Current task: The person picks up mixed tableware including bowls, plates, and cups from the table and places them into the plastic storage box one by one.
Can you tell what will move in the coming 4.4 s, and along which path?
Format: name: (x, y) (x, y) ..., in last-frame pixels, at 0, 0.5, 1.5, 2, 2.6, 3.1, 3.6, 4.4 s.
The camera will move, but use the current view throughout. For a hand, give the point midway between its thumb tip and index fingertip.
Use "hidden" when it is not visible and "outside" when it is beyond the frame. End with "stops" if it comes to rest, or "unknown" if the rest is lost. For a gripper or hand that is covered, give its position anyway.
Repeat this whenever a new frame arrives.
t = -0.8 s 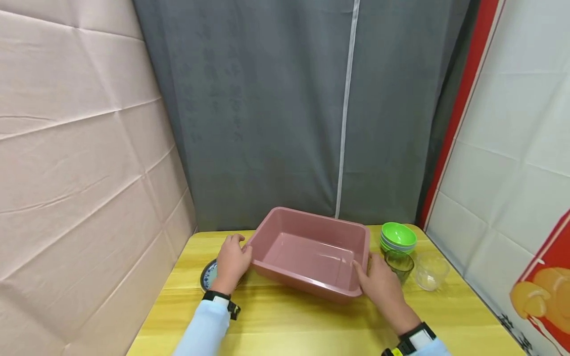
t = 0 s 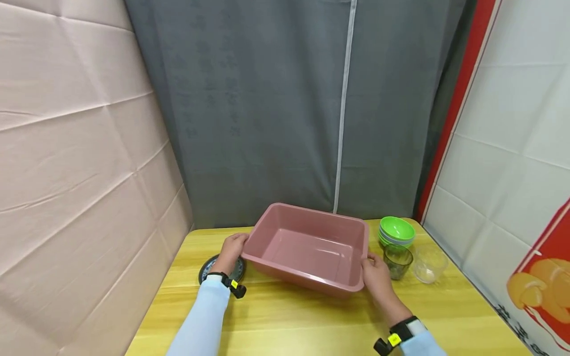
left hand: (247, 236) (249, 239) (248, 247) (249, 246) (247, 244) (237, 251) (241, 278) (214, 277)
right hand: (367, 256) (368, 255) (362, 238) (361, 233) (361, 234) (367, 232) (372, 265) (359, 291)

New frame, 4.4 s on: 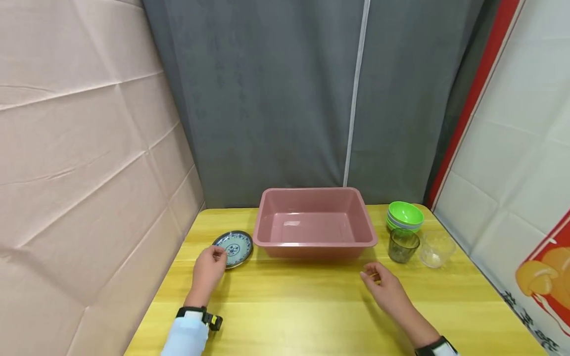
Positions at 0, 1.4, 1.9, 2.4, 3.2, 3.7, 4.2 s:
blue patterned plate: (232, 248) (225, 251) (234, 261) (267, 277) (316, 282) (317, 282) (321, 279)
left hand: (223, 255) (202, 254) (211, 260) (246, 269) (294, 274) (297, 273) (283, 271)
right hand: (363, 273) (362, 284) (359, 286) (352, 285) (340, 277) (341, 278) (345, 275)

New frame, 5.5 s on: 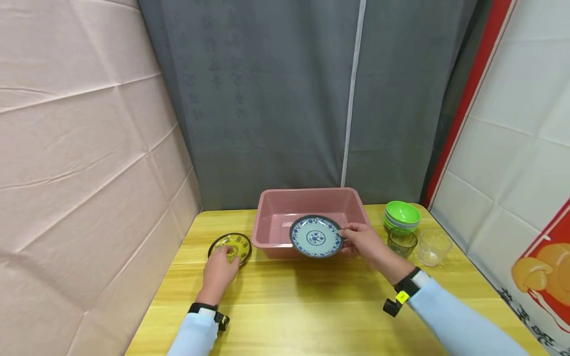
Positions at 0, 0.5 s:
blue patterned plate: (316, 237) (312, 220)
right hand: (339, 232) (334, 217)

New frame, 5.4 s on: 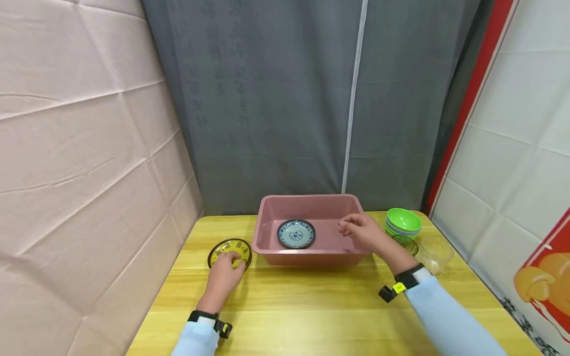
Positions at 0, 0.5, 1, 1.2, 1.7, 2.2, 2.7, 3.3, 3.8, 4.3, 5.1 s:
yellow patterned plate: (230, 255) (230, 255) (230, 255) (230, 255) (230, 255) (230, 255) (229, 257) (230, 256) (227, 256) (223, 259) (248, 278)
left hand: (240, 262) (243, 263) (246, 267) (248, 269) (232, 253) (213, 249) (209, 255) (207, 255) (203, 254) (199, 259) (226, 272)
right hand: (341, 226) (361, 252) (361, 271) (360, 273) (358, 277) (359, 281) (359, 282) (360, 283) (361, 283) (360, 283) (354, 286)

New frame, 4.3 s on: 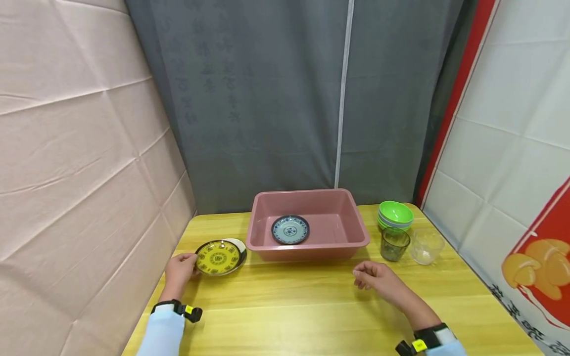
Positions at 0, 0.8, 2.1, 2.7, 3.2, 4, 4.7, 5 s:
yellow patterned plate: (217, 258) (243, 276) (303, 286) (304, 285) (304, 285) (308, 280) (308, 246) (310, 230)
left hand: (193, 259) (221, 271) (281, 277) (282, 277) (281, 276) (243, 271) (236, 264) (235, 265)
right hand: (354, 277) (349, 280) (324, 283) (323, 283) (324, 281) (329, 273) (330, 243) (329, 227)

